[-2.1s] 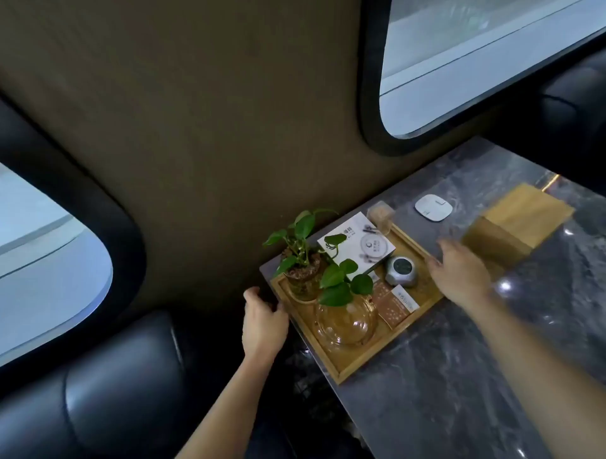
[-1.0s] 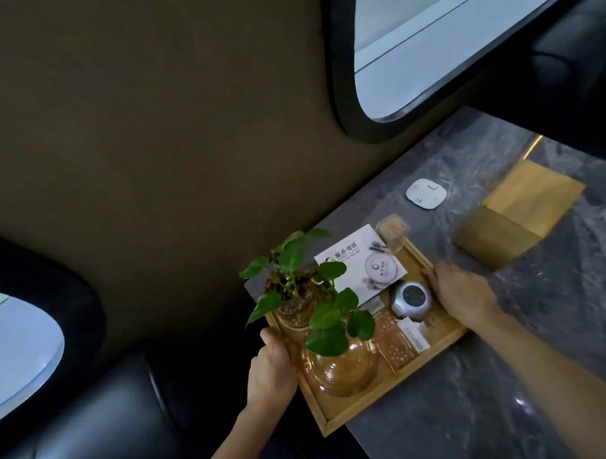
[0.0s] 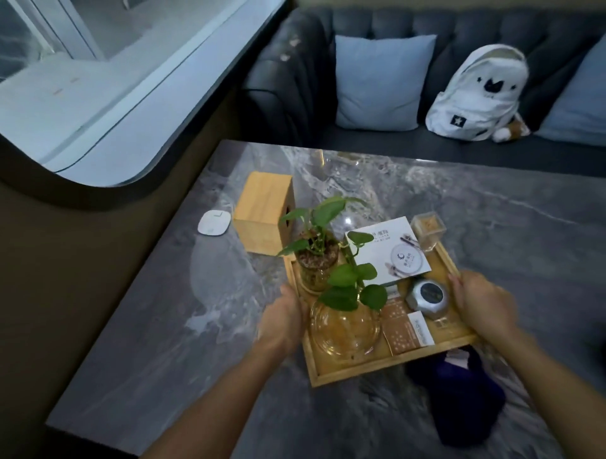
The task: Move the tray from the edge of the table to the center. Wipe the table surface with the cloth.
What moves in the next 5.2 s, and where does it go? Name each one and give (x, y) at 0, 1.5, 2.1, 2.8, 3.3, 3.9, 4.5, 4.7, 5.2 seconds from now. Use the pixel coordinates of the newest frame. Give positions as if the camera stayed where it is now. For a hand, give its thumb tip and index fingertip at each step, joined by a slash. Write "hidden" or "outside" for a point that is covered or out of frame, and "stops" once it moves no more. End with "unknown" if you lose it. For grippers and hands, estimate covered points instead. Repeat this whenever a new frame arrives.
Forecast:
wooden tray with plant and small items: (377, 305) (389, 270) stops
purple cloth: (459, 396) (459, 396) (437, 377) (329, 372) (272, 296) (283, 288) (204, 321) (161, 412) (203, 315)
left hand: (297, 298)/(288, 294) (312, 306)/(305, 297) (325, 327)/(305, 302) (175, 367)/(139, 358) (148, 366)/(112, 355) (123, 367)/(92, 353) (112, 376)/(99, 352) (102, 379)/(99, 349) (103, 378)/(100, 348)
right hand: (452, 276)/(465, 288) (465, 316)/(476, 313) (427, 400)/(435, 361) (323, 398)/(318, 355) (252, 308)/(268, 262) (261, 298)/(269, 270) (188, 345)/(182, 315) (151, 442)/(136, 421) (194, 331)/(180, 302)

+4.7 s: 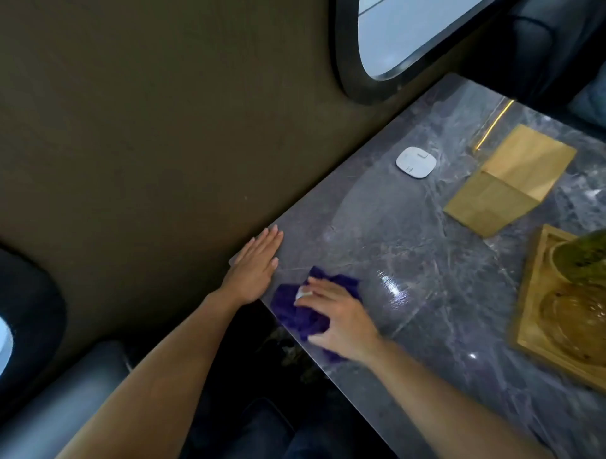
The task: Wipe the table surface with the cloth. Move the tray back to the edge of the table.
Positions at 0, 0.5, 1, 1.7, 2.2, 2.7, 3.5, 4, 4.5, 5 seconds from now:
wooden tray with plant and small items: (578, 308) (578, 308) (578, 308) (578, 308) (578, 308) (578, 308) (578, 308) (585, 327) (579, 332) (563, 343)
purple cloth: (314, 310) (390, 251) (414, 243) (283, 426) (425, 333) (579, 432) outside outside stops
left hand: (275, 253)/(278, 226) (276, 252)/(279, 226) (283, 256)/(278, 228) (284, 255)/(279, 228) (352, 274)/(327, 238) (501, 357)/(482, 302) (503, 333)/(483, 313) (539, 292)/(514, 285) (541, 282)/(520, 272) (523, 293)/(501, 288)
right hand: (309, 332)/(297, 305) (382, 262)/(377, 227) (386, 242)/(399, 236) (282, 429)/(273, 400) (425, 340)/(430, 314) (588, 454)/outside outside outside outside outside

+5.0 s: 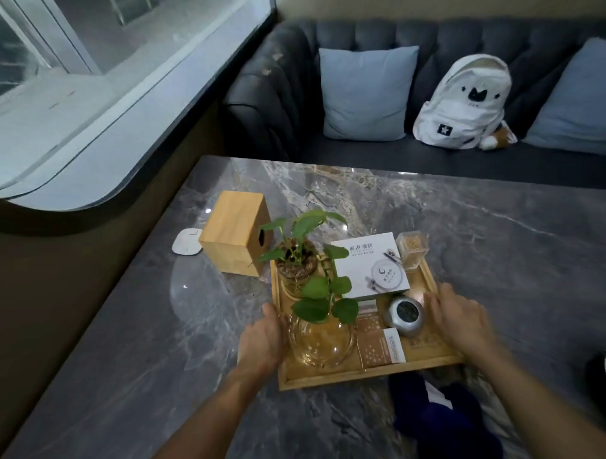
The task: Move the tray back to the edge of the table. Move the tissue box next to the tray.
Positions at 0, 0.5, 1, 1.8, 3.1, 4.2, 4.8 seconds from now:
wooden tray with plant and small items: (362, 317) (283, 375) (216, 394) (168, 391) (120, 376) (117, 372) (117, 372)
left hand: (284, 312)/(275, 315) (185, 411)/(179, 405) outside outside (129, 457)/outside (195, 240)/(188, 240) (206, 224)/(215, 223)
right hand: (428, 291)/(441, 302) (344, 316)/(356, 325) (248, 321)/(260, 317) (245, 386)/(227, 305) (191, 336)/(168, 291) (220, 222)/(230, 192) (234, 229)/(245, 211)

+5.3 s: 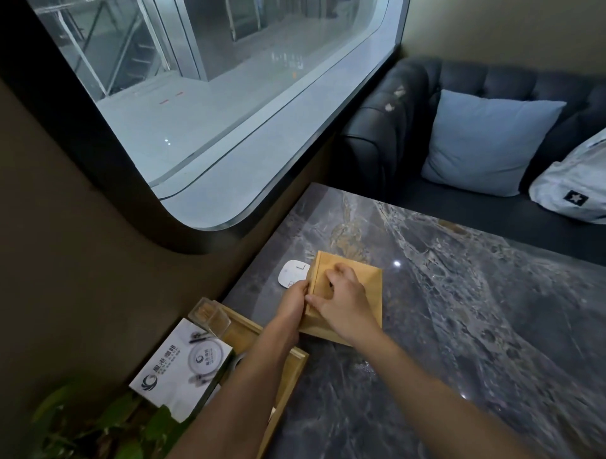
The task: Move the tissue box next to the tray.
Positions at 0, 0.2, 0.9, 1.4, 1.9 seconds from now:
wooden tissue box: (345, 297) (338, 302) (336, 302) (287, 293) (284, 291)
left hand: (308, 284)/(327, 291) (301, 291)/(321, 297) (307, 278)/(320, 283) (267, 263)/(275, 265) (308, 305)/(262, 277)
right hand: (307, 290)/(325, 270) (311, 297)/(318, 276) (350, 277)/(364, 268) (304, 275)/(328, 265) (316, 276)/(323, 269)

